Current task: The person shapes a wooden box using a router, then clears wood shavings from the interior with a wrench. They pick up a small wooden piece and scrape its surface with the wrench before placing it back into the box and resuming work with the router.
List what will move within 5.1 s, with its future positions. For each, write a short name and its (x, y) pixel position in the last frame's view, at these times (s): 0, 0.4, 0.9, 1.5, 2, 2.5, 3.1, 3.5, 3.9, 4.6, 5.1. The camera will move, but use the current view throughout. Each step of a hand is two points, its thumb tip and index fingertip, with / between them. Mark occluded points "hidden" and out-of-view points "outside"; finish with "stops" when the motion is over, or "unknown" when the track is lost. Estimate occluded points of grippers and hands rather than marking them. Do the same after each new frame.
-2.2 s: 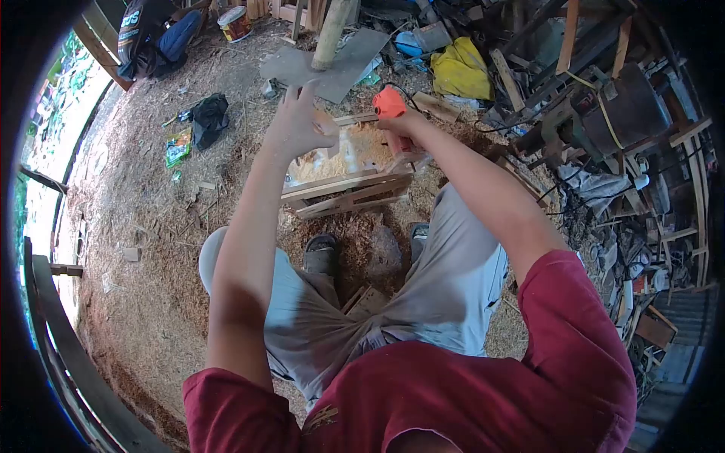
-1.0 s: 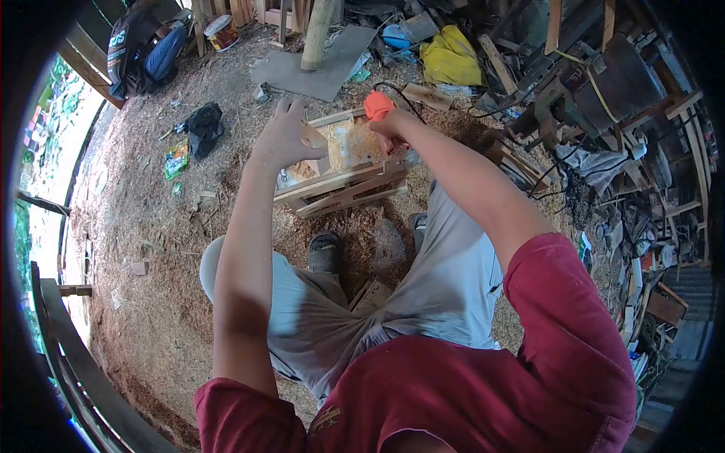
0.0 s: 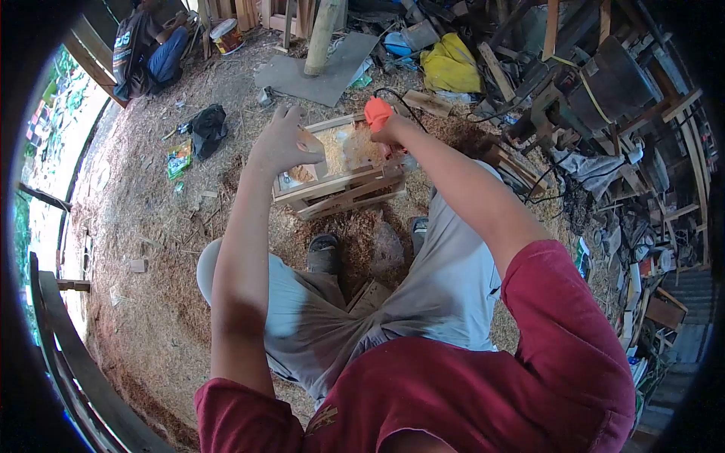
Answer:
small hollowed wooden box: (313, 151) (305, 142) (304, 120) (311, 114) (310, 130) (318, 133) (321, 138) (312, 136) (254, 107) (216, 106) (231, 134)
metal wrench: (284, 179) (284, 179) (284, 179) (284, 179) (284, 179) (284, 179) (284, 179) (284, 179) (284, 179) (284, 179) (285, 160)
left hand: (319, 159)/(302, 114) (314, 145)/(289, 106) (278, 104)/(260, 94) (274, 100)/(283, 76) (270, 100)/(292, 90) (288, 106)/(299, 96) (290, 110)/(302, 99) (285, 106)/(294, 98) (263, 96)/(248, 83) (220, 95)/(208, 92) (223, 94)/(219, 91)
right hand: (370, 143)/(392, 142) (372, 146)/(393, 132) (350, 111)/(374, 93) (336, 153)/(340, 96) (331, 179)/(329, 107) (323, 181)/(319, 107) (326, 187)/(314, 120) (323, 184)/(307, 130) (333, 180)/(332, 158) (286, 181)/(285, 178) (297, 169)/(301, 165)

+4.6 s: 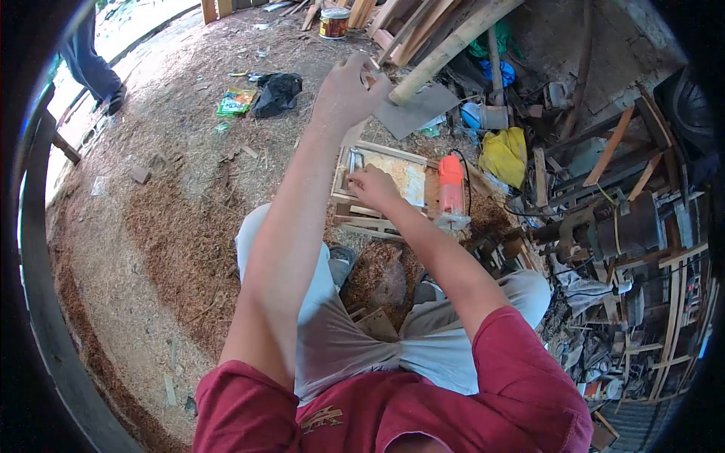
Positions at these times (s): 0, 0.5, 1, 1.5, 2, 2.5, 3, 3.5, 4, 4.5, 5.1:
small hollowed wooden box: (367, 85) (363, 117) (403, 121) (444, 154) (445, 151) (465, 161) (474, 161) (470, 158) (465, 152) (459, 152) (441, 152)
metal wrench: (352, 162) (362, 165) (462, 118) (467, 146) (470, 160) (481, 165) (470, 168) (465, 183) (471, 167) (472, 161) (464, 158)
left hand: (381, 79)/(365, 67) (385, 81)/(374, 74) (398, 73)/(413, 83) (442, 111)/(454, 117) (443, 113)/(457, 116) (464, 120)/(481, 129) (470, 125)/(484, 124) (466, 120)/(481, 118) (459, 113)/(474, 111) (455, 109)/(469, 110) (436, 112)/(448, 113)
right hand: (355, 184)/(353, 180) (370, 179)/(372, 177) (479, 131)/(480, 127) (492, 167)/(495, 155) (494, 185)/(493, 170) (502, 192)/(504, 177) (496, 193)/(489, 179) (493, 204)/(482, 190) (498, 192)/(489, 179) (494, 187)/(492, 177) (481, 183)/(480, 182)

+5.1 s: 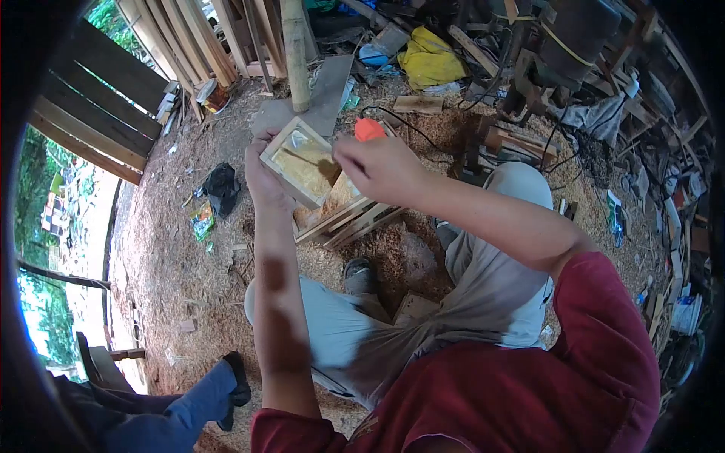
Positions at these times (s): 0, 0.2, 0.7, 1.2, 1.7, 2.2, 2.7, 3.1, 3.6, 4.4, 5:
small hollowed wooden box: (301, 162) (300, 163) (299, 171) (289, 173) stops
metal wrench: (318, 148) (316, 149) (324, 153) (330, 175) (321, 158) (323, 161) (321, 188) (322, 170) (322, 180) (327, 159) (325, 150)
left hand: (262, 143)/(275, 129) (261, 144)/(275, 130) (261, 149)/(274, 134) (255, 153)/(265, 137) (255, 155)/(265, 138) (252, 163)/(259, 143) (249, 163)/(256, 141) (249, 162)/(258, 139) (247, 161)/(258, 141) (250, 153)/(265, 136) (244, 154)/(260, 140)
right hand: (341, 161)/(343, 158) (337, 158)/(343, 155) (349, 164)/(350, 158) (351, 178)/(352, 175) (343, 174)/(347, 171) (347, 176)/(348, 173) (346, 193)/(347, 189) (349, 176)/(349, 174) (348, 183)/(345, 178) (343, 170)/(339, 170) (339, 174)/(340, 178)

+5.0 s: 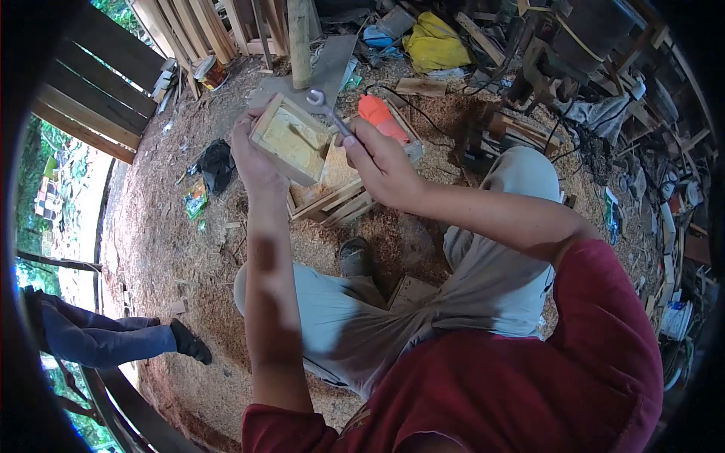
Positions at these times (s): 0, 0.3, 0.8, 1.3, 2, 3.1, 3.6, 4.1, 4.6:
small hollowed wooden box: (291, 139) (296, 139) (301, 150) (338, 130) (326, 133) (330, 130) (331, 127) (330, 124) (328, 111)
metal wrench: (334, 118) (324, 122) (333, 140) (366, 80) (338, 115) (350, 110) (356, 98) (356, 90) (382, 77)
left hand: (245, 121)/(263, 107) (249, 120)/(267, 107) (261, 132)/(287, 122) (313, 120)/(317, 140) (300, 120)/(296, 147) (304, 117)/(304, 147) (300, 116)/(302, 144) (298, 112)/(302, 142) (290, 107)/(312, 122)
right hand: (348, 143)/(348, 148) (340, 150)/(341, 144) (326, 180)/(349, 163) (364, 96)/(368, 109) (358, 126)/(365, 124) (365, 136)/(371, 135) (364, 129)/(371, 127) (364, 129)/(367, 126) (376, 90)/(373, 107)

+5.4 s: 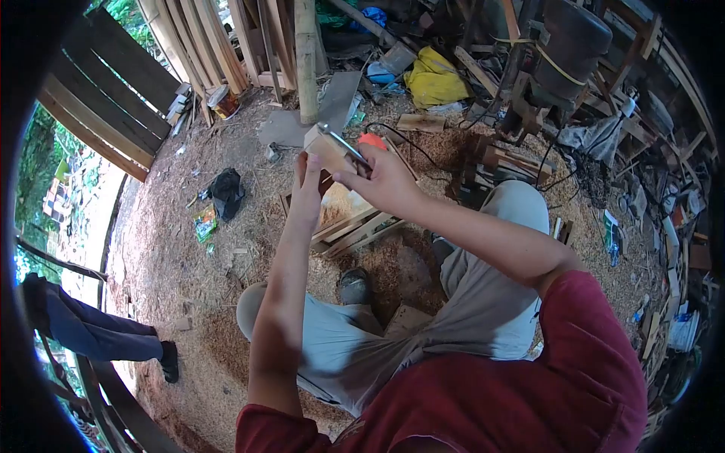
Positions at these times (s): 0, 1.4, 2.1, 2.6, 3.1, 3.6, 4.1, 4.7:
small hollowed wooden box: (332, 155) (316, 167) (318, 158) (301, 159) (282, 165) (281, 166) (279, 167) (294, 164)
metal wrench: (346, 146) (314, 182) (319, 173) (322, 158) (329, 159) (330, 152) (320, 172) (312, 157)
left hand: (304, 153)/(316, 145) (265, 162)/(310, 130) (270, 160)/(301, 130) (259, 167)/(287, 141) (242, 175)/(265, 139) (242, 192)/(264, 135) (235, 184)/(258, 133) (247, 176)/(273, 132)
right hand: (337, 174)/(346, 170) (335, 195)/(326, 182) (339, 183)/(334, 174) (336, 166)/(343, 163) (347, 167)/(350, 167) (348, 162)/(350, 160) (341, 186)/(347, 182) (333, 179)/(336, 173)

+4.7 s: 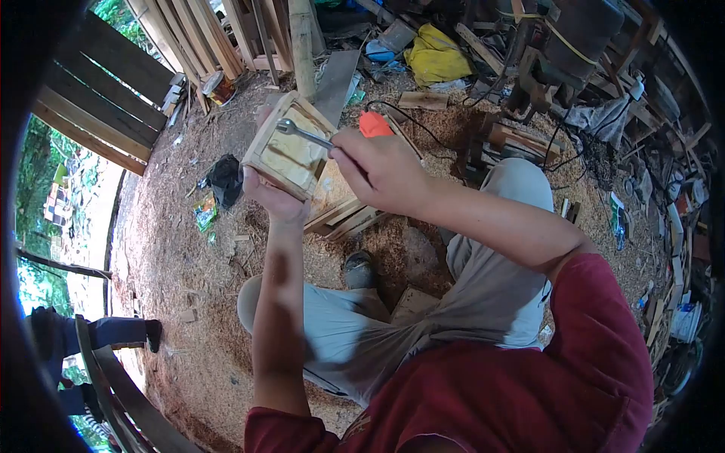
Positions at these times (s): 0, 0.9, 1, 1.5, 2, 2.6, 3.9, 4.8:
small hollowed wooden box: (290, 146) (301, 150) (305, 149) (311, 158) (321, 168) (285, 165) (279, 160) (296, 161)
metal wrench: (309, 137) (327, 125) (317, 142) (310, 150) (319, 144) (331, 162) (321, 172) (307, 192)
left hand: (240, 162)/(267, 113) (251, 155)/(280, 123) (257, 153)/(286, 123) (271, 149)/(308, 128) (278, 147)/(317, 133) (246, 161)/(272, 129) (241, 201)/(251, 130) (252, 176)/(272, 128)
right hand: (333, 160)/(336, 153) (342, 143)/(351, 141) (336, 160)/(346, 157) (332, 158)/(342, 150) (340, 150)/(347, 143) (346, 168)/(352, 166) (345, 187)/(356, 186) (336, 208)/(346, 202)

